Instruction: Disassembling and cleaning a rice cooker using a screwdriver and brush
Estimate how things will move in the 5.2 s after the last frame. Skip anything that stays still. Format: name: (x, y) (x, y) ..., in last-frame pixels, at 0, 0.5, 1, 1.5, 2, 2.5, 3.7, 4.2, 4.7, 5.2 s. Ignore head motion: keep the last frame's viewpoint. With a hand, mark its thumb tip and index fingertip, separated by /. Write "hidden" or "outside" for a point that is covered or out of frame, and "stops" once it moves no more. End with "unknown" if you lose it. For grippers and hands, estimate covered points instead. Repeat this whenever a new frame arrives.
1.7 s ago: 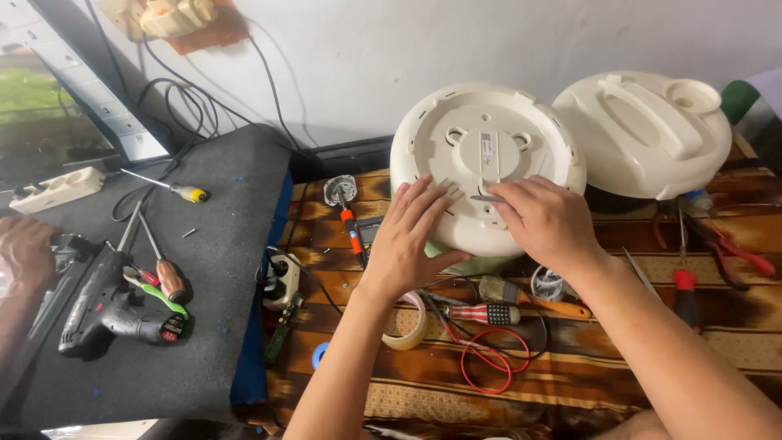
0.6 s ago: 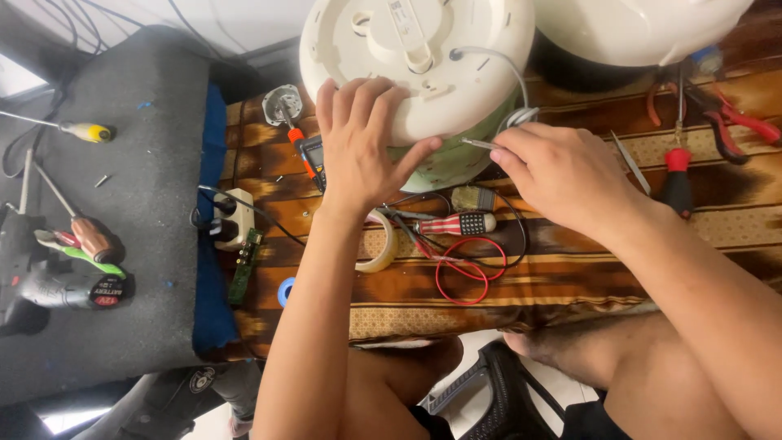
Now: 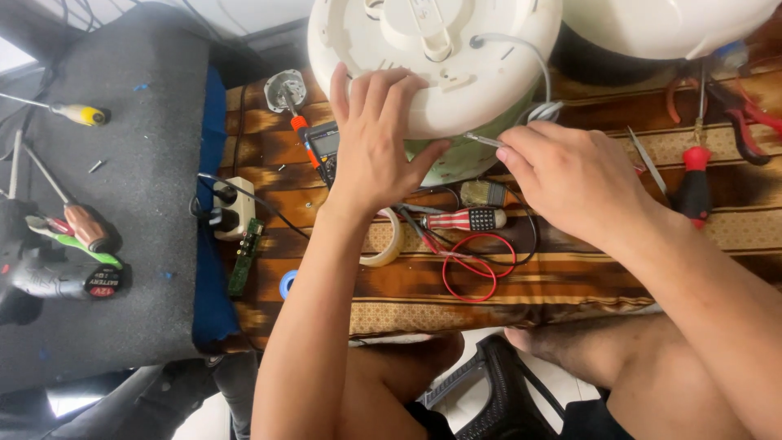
green and white rice cooker body: (434, 59) (432, 76) (443, 73) (443, 73) (440, 77) (439, 60) (432, 42) (433, 27) (435, 33) (431, 44)
thin metal screwdriver shaft: (486, 141) (491, 133) (509, 125) (490, 137) (498, 148) (495, 126) (489, 117) (491, 110) (499, 124) (492, 118)
left hand: (447, 144)/(424, 80) (458, 121)/(423, 73) (454, 56)/(408, 23) (451, 48)/(422, 33) (441, 98)/(428, 50) (449, 123)/(431, 45) (459, 117)/(446, 46) (460, 113)/(448, 41) (462, 113)/(450, 45) (418, 56)/outside
right hand: (509, 152)/(512, 147) (516, 139)/(519, 142) (513, 134)/(517, 97) (491, 137)/(504, 73) (507, 150)/(520, 91) (517, 137)/(515, 133) (495, 130)/(488, 143) (494, 120)/(490, 143) (502, 114)/(488, 139) (501, 131)/(487, 134)

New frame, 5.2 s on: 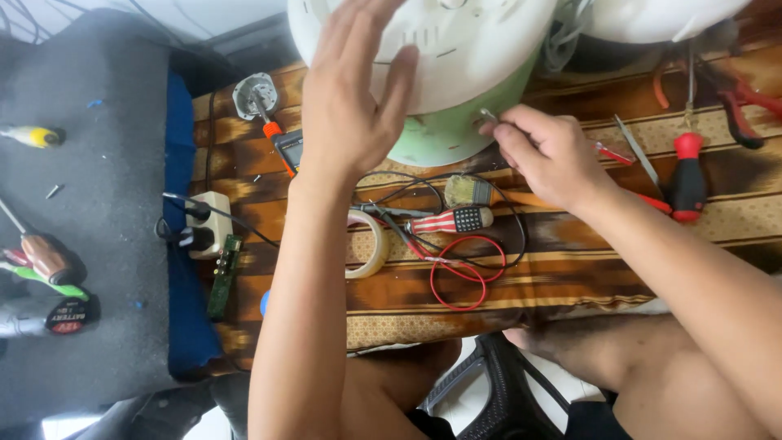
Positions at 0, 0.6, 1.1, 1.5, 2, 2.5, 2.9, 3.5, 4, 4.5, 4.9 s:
green and white rice cooker body: (428, 43) (405, 58) (407, 33) (407, 33) (407, 33) (415, 46) (415, 38) (422, 37) (414, 28) (402, 27) (400, 29)
thin metal screwdriver shaft: (491, 117) (514, 142) (498, 112) (484, 134) (552, 65) (513, 115) (519, 103) (520, 103) (516, 88) (518, 90) (513, 94)
left hand: (412, 56)/outside (333, 48)/(311, 9) (354, 64)/(349, 33) (462, 123)/(458, 113) (375, 85)/(354, 55) (410, 131)/(374, 72) (406, 139)/(385, 66) (413, 139)/(393, 66) (483, 112)/(444, 28) (491, 95)/(466, 29) (486, 97)/(467, 32)
right hand: (501, 131)/(486, 135) (513, 125)/(497, 81) (503, 134)/(512, 93) (491, 149)/(499, 111) (553, 89)/(552, 80) (487, 117)/(536, 63) (496, 109)/(535, 54) (492, 117)/(531, 58) (524, 104)/(518, 107) (532, 106)/(521, 111) (524, 105)/(514, 109)

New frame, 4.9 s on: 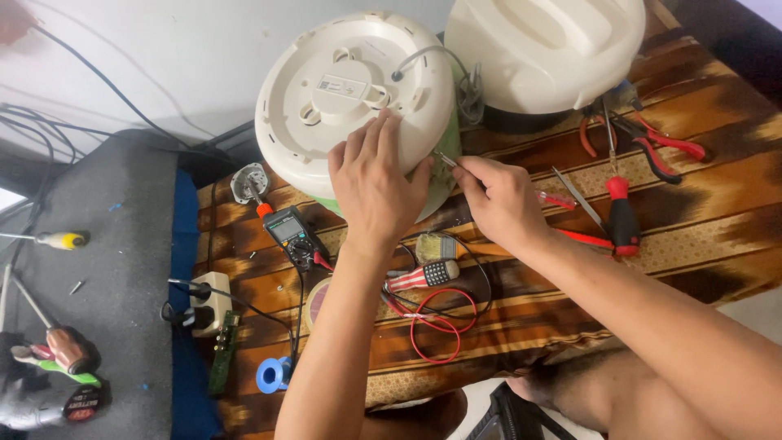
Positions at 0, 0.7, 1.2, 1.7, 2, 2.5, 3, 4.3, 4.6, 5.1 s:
green and white rice cooker body: (357, 116) (358, 129) (354, 137) (363, 135) (363, 135) (384, 124) (365, 142) stops
thin metal screwdriver shaft: (447, 160) (442, 179) (438, 188) (459, 158) (463, 180) (511, 174) (495, 167) (492, 192) (488, 190) (481, 192)
left hand: (430, 163)/(398, 119) (431, 159)/(394, 118) (385, 144)/(377, 126) (357, 149)/(357, 154) (357, 150)/(355, 153) (358, 154)/(343, 143) (265, 282)/(263, 279) (223, 180)/(216, 177) (350, 117)/(345, 103) (395, 122)/(393, 111)
right hand: (458, 168)/(452, 171) (450, 192)/(447, 189) (453, 191)/(449, 184) (456, 175)/(460, 179) (473, 197)/(477, 189) (509, 193)/(514, 191) (494, 195)/(496, 193) (502, 209)/(505, 195) (498, 209)/(503, 196) (492, 213)/(497, 202)

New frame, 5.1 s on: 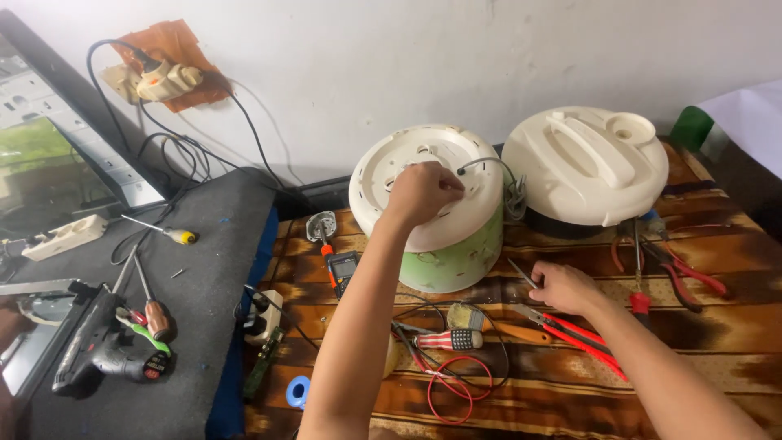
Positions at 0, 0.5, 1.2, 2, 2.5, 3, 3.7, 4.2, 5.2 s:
thin metal screwdriver shaft: (523, 274) (524, 276) (522, 275) (523, 272) (517, 272) (523, 267) (518, 289) stops
orange-handled paintbrush: (497, 325) (497, 325) (497, 325) (497, 325) (497, 325) (497, 325) (495, 317) (552, 236) (443, 152)
left hand: (457, 198)/(458, 189) (458, 197)/(459, 191) (456, 199)/(459, 190) (387, 176)/(386, 174) (316, 285)/(315, 288) (343, 335)/(334, 312) outside (370, 350)/(365, 310) (388, 234)/(385, 211)
right hand: (530, 296)/(536, 287) (531, 297)/(536, 287) (532, 297)/(537, 289) (529, 288)/(536, 286) (529, 284)/(539, 289) (534, 283)/(543, 272) (517, 330)/(518, 315) (563, 244)/(568, 239) (451, 148)/(456, 150)

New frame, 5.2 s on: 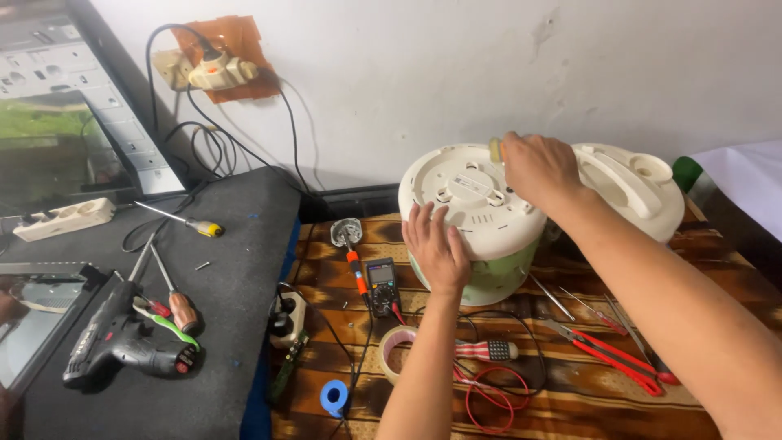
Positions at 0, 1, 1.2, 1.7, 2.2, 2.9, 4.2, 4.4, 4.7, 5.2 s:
orange-handled paintbrush: (513, 156) (562, 290) (568, 339) stops
red utility knife: (610, 357) (610, 357) (610, 357) (610, 357) (617, 333) (557, 179) (558, 171) stops
left hand: (454, 229)/(449, 207) (456, 228)/(450, 205) (454, 230)/(448, 207) (456, 227)/(451, 202) (458, 226)/(451, 202) (537, 227)/(519, 208) stops
right hand: (515, 155)/(516, 158) (587, 283)/(578, 283) (570, 310)/(559, 310) (597, 331)/(591, 320) (585, 318)/(585, 301) (555, 184)/(539, 180) (562, 171)/(543, 171) (555, 168)/(539, 168) (565, 173)/(547, 172) (560, 173)/(540, 170)

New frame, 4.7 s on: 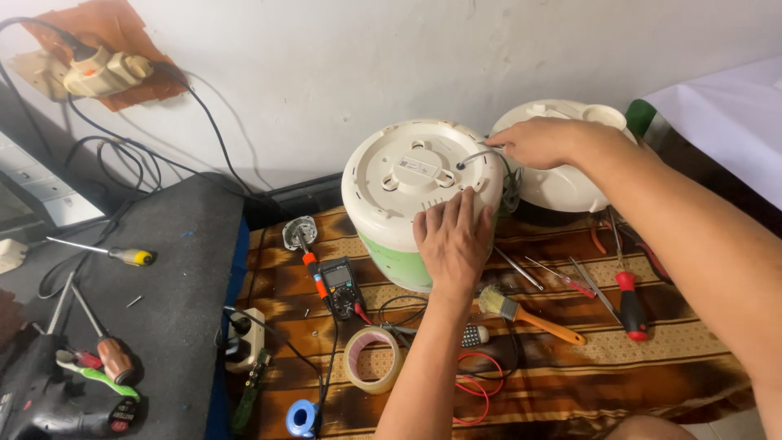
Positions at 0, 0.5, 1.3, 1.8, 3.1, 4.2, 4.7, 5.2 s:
red utility knife: (495, 145) (494, 148) (540, 160) (525, 134) (532, 133) (529, 137) (523, 135) (533, 141)
right hand: (507, 148)/(490, 148) (502, 148)/(483, 146) (510, 146)/(495, 141) (493, 139)/(471, 138) (484, 134)/(460, 131) (465, 133)/(461, 139) (474, 134)/(456, 132) (491, 138)/(470, 135)

